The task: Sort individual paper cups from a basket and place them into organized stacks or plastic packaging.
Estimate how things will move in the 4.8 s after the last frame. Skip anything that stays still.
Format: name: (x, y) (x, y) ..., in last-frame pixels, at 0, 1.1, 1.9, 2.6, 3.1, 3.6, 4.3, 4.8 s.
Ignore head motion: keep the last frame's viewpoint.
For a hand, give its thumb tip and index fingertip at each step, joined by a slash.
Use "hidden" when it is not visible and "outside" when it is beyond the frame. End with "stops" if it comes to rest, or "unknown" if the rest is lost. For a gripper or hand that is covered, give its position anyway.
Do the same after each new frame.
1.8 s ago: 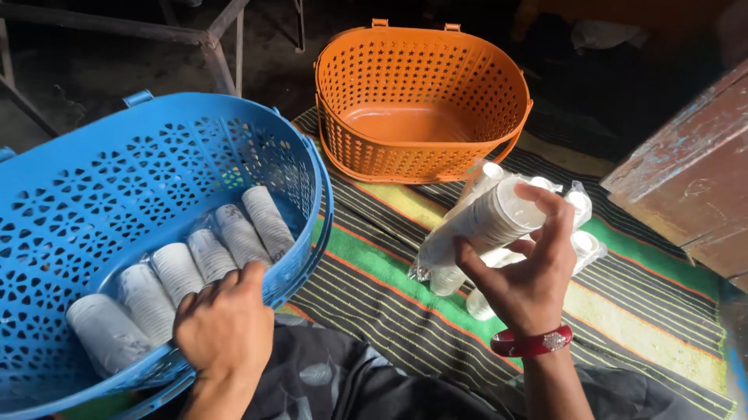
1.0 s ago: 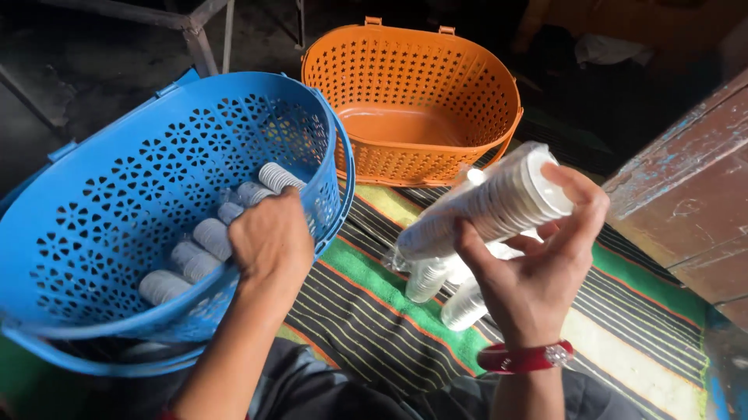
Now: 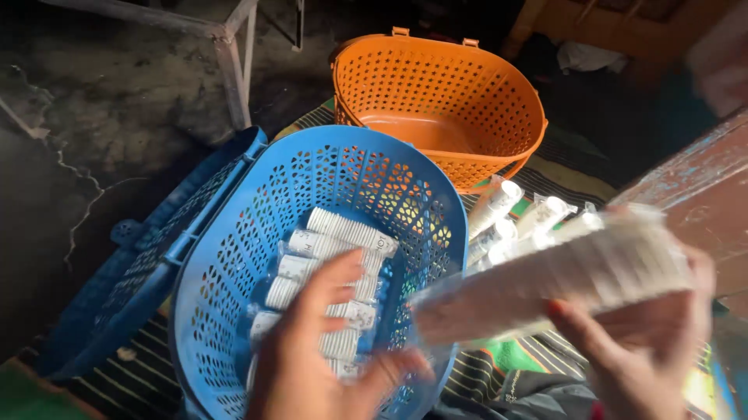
wrapped sleeve of paper cups: (549, 280) (351, 201) (353, 207) stops
wrapped sleeve of paper cups: hidden hidden hidden (490, 273) (542, 176) (332, 212) (323, 221) (329, 222)
left hand: (395, 329)/(344, 252) (254, 316)/(232, 298) (237, 296)/(216, 281) (244, 288)/(225, 278) (238, 285)/(218, 272) (242, 296)/(221, 281) (251, 311)/(225, 289) (234, 322)/(208, 293)
right hand: (554, 298)/(636, 234) (369, 228)/(363, 190) (417, 175)/(422, 149) (492, 265)/(477, 258) (594, 218)/(586, 158) (365, 231)/(361, 184) (353, 249)/(352, 212) (465, 173)/(478, 160)

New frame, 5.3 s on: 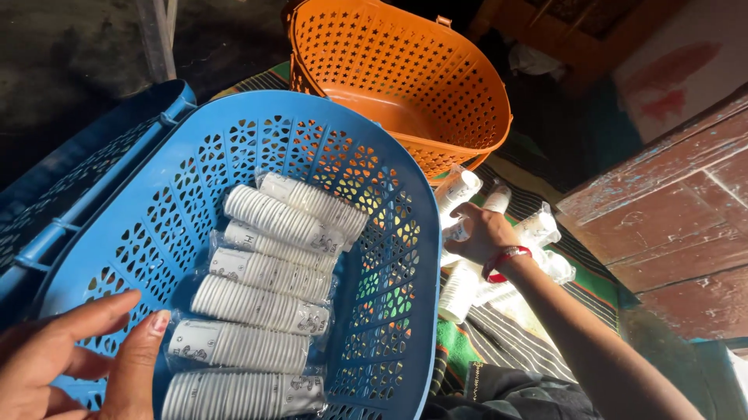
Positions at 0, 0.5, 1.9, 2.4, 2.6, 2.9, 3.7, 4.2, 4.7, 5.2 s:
wrapped sleeve of paper cups: (456, 243) (545, 191) (246, 257) (223, 258) stops
wrapped sleeve of paper cups: (457, 190) (457, 190) (457, 190) (457, 190) (457, 190) (457, 190) (457, 190) (460, 197) (282, 238) (215, 283)
left hand: (157, 321)/(121, 302) (154, 317)/(117, 298) (177, 310)/(139, 295) (182, 303)/(148, 286) stops
right hand: (446, 247)/(456, 215) (564, 209)/(594, 171) (322, 214)/(348, 239) (291, 280)/(316, 304) (271, 298)/(300, 314) (231, 341)/(268, 338) (463, 160)/(476, 148) (472, 181)/(482, 164) (377, 251)/(364, 199) (276, 320)/(271, 284)

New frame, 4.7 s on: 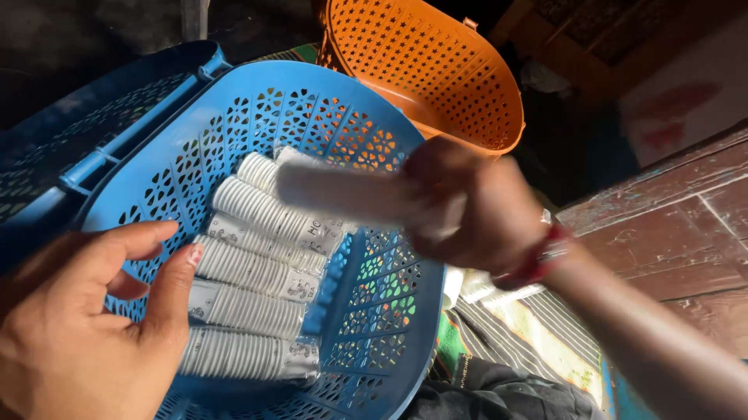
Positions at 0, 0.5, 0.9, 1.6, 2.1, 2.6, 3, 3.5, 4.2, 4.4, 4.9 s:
wrapped sleeve of paper cups: (365, 196) (254, 244) (266, 243) stops
wrapped sleeve of paper cups: hidden hidden hidden (459, 255) (507, 259) (277, 261) (242, 280) (260, 288) stops
wrapped sleeve of paper cups: (509, 270) (509, 270) (509, 270) (509, 270) (509, 270) (509, 270) (509, 270) (509, 270) (487, 274) (519, 245) (334, 269)
left hand: (193, 250)/(165, 226) (202, 256)/(172, 234) (197, 251)/(171, 231) (200, 258)/(172, 233) (195, 254)/(165, 232) (204, 254)/(176, 238) (216, 253)/(186, 233) (206, 258)/(176, 233) (203, 250)/(175, 222) (202, 247)/(175, 223) (213, 247)/(184, 231)
right hand: (418, 230)/(416, 182) (300, 288)/(300, 254) (321, 251)/(345, 225) (459, 254)/(466, 260) (499, 265)/(540, 245) (321, 312)/(304, 232) (270, 330)/(261, 262) (476, 228)/(482, 197) (499, 271)/(488, 258) (524, 270)/(516, 238) (357, 327)/(353, 244)

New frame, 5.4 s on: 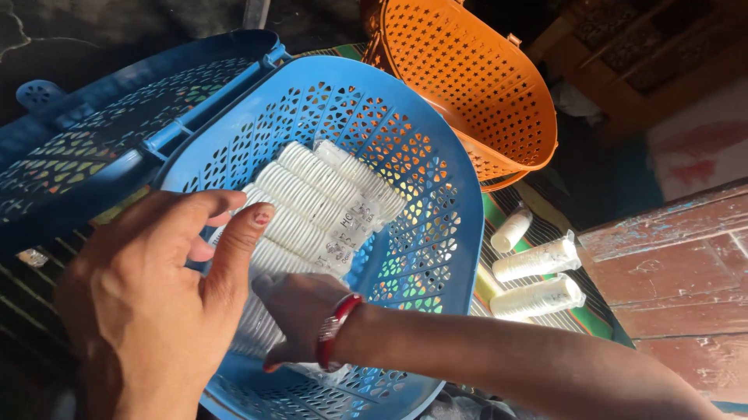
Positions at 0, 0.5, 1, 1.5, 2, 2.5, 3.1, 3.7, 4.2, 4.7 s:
wrapped sleeve of paper cups: (267, 327) (281, 323) stops
wrapped sleeve of paper cups: (536, 299) (536, 299) (556, 303) (548, 168) (358, 155) (379, 158) stops
wrapped sleeve of paper cups: (535, 260) (535, 260) (535, 260) (535, 260) (535, 260) (550, 264) (613, 201) (331, 163) (345, 179) (345, 179)
left hand: (267, 212)/(234, 203) (260, 228)/(235, 212) (252, 225)/(227, 215) (260, 213)/(228, 196) (237, 225)/(208, 208) (195, 261)/(179, 235) (247, 223)/(221, 205) (250, 229)/(223, 210) (245, 230)/(219, 208) (248, 224)/(221, 203)
right hand: (267, 368)/(266, 288) (556, 253)/(583, 222) (561, 294)/(576, 294) (554, 193)/(578, 163) (391, 195)/(390, 160) (547, 231)/(583, 212) (631, 235)/(656, 215) (364, 211)/(381, 190) (502, 184)/(520, 189) (481, 229)/(482, 235)

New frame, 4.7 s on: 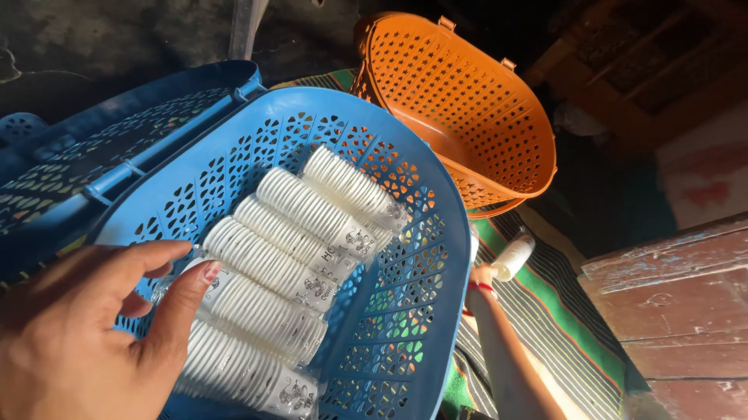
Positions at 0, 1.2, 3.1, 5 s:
blue plastic basket with hinged lid: (286, 259) (286, 259) (286, 259) (341, 295)
wrapped sleeve of paper cups: (473, 247) (271, 227) hidden (340, 276)
wrapped sleeve of paper cups: (512, 257) (512, 257) (294, 241) (317, 313)
right hand: (474, 252)/(475, 258) (295, 268)/(296, 214) (373, 313)/(378, 243) outside

